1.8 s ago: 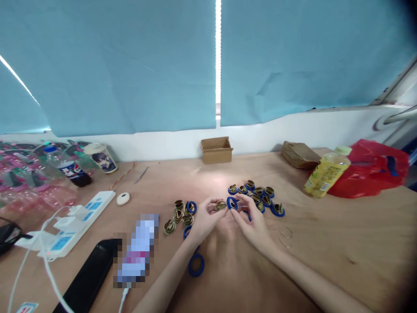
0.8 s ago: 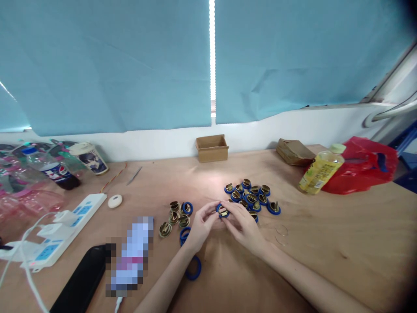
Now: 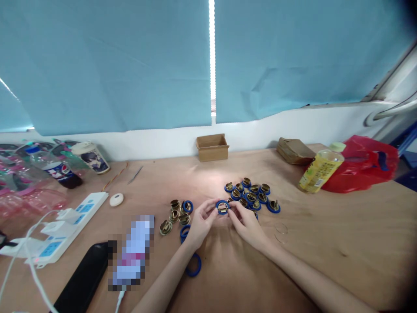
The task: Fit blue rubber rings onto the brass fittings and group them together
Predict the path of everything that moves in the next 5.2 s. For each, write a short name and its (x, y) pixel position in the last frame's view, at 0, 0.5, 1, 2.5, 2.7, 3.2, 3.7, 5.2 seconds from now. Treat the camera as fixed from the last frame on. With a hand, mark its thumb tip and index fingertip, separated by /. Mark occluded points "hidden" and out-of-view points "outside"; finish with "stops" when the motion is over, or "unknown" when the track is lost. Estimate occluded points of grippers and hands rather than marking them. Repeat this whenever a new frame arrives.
left hand: (221, 209)/(221, 201) (223, 211)/(225, 204) (223, 215)/(226, 204) (221, 210)/(227, 203) (221, 211)/(227, 204) (221, 211)/(226, 207) (221, 211)/(226, 207) (225, 215)/(220, 204)

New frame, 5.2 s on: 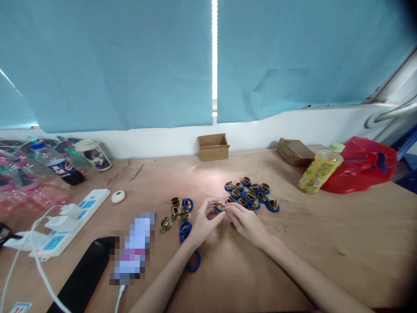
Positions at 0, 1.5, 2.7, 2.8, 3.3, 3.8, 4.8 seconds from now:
blue rubber ring: (220, 208) (222, 211) (223, 212) stops
brass fitting: (220, 208) (222, 211) stops
left hand: (224, 213)/(220, 202) (228, 217)/(225, 207) (229, 219)/(226, 208) (230, 219)/(226, 209) (230, 222)/(225, 204) (229, 221)/(224, 204) (229, 222)/(225, 207)
right hand: (229, 214)/(221, 212) (272, 288)/(269, 255) (264, 309)/(254, 297) (270, 274)/(258, 260) (231, 197)/(234, 201) (231, 205)/(231, 210) (227, 210)/(229, 215)

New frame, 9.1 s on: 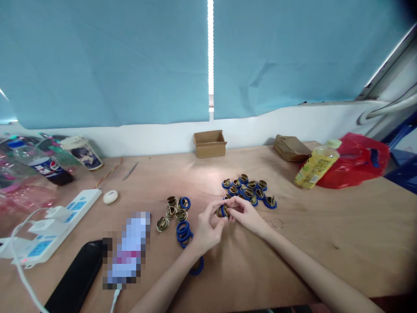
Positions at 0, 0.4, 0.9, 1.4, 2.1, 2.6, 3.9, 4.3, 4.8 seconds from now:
blue rubber ring: (224, 210) (225, 211) (222, 209) (221, 215) (224, 208) (228, 201) (220, 194) stops
brass fitting: (222, 211) (223, 212) (219, 211) (221, 213) (225, 207) (229, 199) (220, 191) stops
left hand: (226, 219)/(226, 203) (226, 220)/(228, 204) (225, 215)/(225, 200) (223, 221)/(223, 196) (224, 217)/(225, 200) (223, 220)/(228, 207) (223, 221)/(226, 207) (218, 211)/(217, 215) (192, 200)/(193, 192)
right hand: (225, 210)/(229, 208) (227, 211)/(231, 210) (229, 206)/(228, 206) (228, 214)/(223, 208) (231, 208)/(223, 209) (232, 198)/(229, 198) (221, 185)/(223, 188) (229, 224)/(228, 230) (229, 225)/(233, 233)

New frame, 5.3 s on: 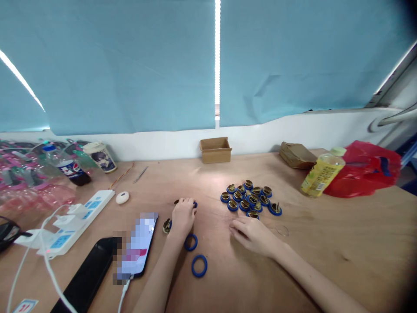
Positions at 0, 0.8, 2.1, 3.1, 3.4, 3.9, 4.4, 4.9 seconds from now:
blue rubber ring: (194, 204) (226, 216) (225, 214) (227, 214) (228, 213) (229, 215) stops
left hand: (193, 208)/(196, 204) (230, 216)/(232, 209) (224, 210)/(230, 207) (230, 219)/(230, 202) (231, 218)/(230, 202) (232, 219)/(234, 204) (230, 218)/(231, 206) (228, 219)/(226, 213)
right hand: (233, 229)/(237, 237) (234, 212)/(225, 210) (232, 224)/(227, 208) (232, 223)/(228, 209) (230, 223)/(230, 208) (229, 223)/(235, 220) (234, 219)/(237, 218) (237, 218)/(237, 218)

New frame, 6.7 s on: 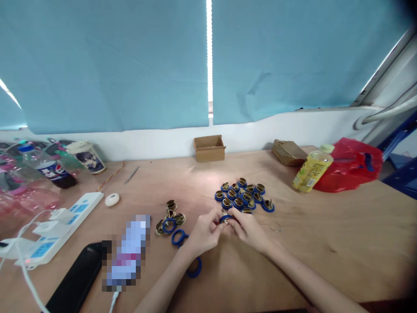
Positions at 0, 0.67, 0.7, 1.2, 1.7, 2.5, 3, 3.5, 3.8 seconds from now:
blue rubber ring: (227, 218) (226, 214) (226, 214) (224, 215) (224, 211) (222, 215) stops
brass fitting: (226, 221) (226, 217) (226, 217) (224, 216) (224, 214) (220, 213) stops
left hand: (224, 224)/(223, 225) (226, 221)/(227, 212) (225, 220)/(228, 212) (224, 214)/(226, 212) (222, 213)/(222, 205) (226, 217)/(224, 206) (223, 212)/(222, 206) (225, 214)/(223, 208) (226, 215)/(224, 208)
right hand: (230, 220)/(230, 224) (230, 214)/(231, 217) (230, 214)/(231, 217) (229, 218)/(227, 212) (230, 215)/(229, 213) (231, 219)/(225, 218) (274, 206)/(271, 207) (267, 268)/(260, 240) outside/(238, 290)

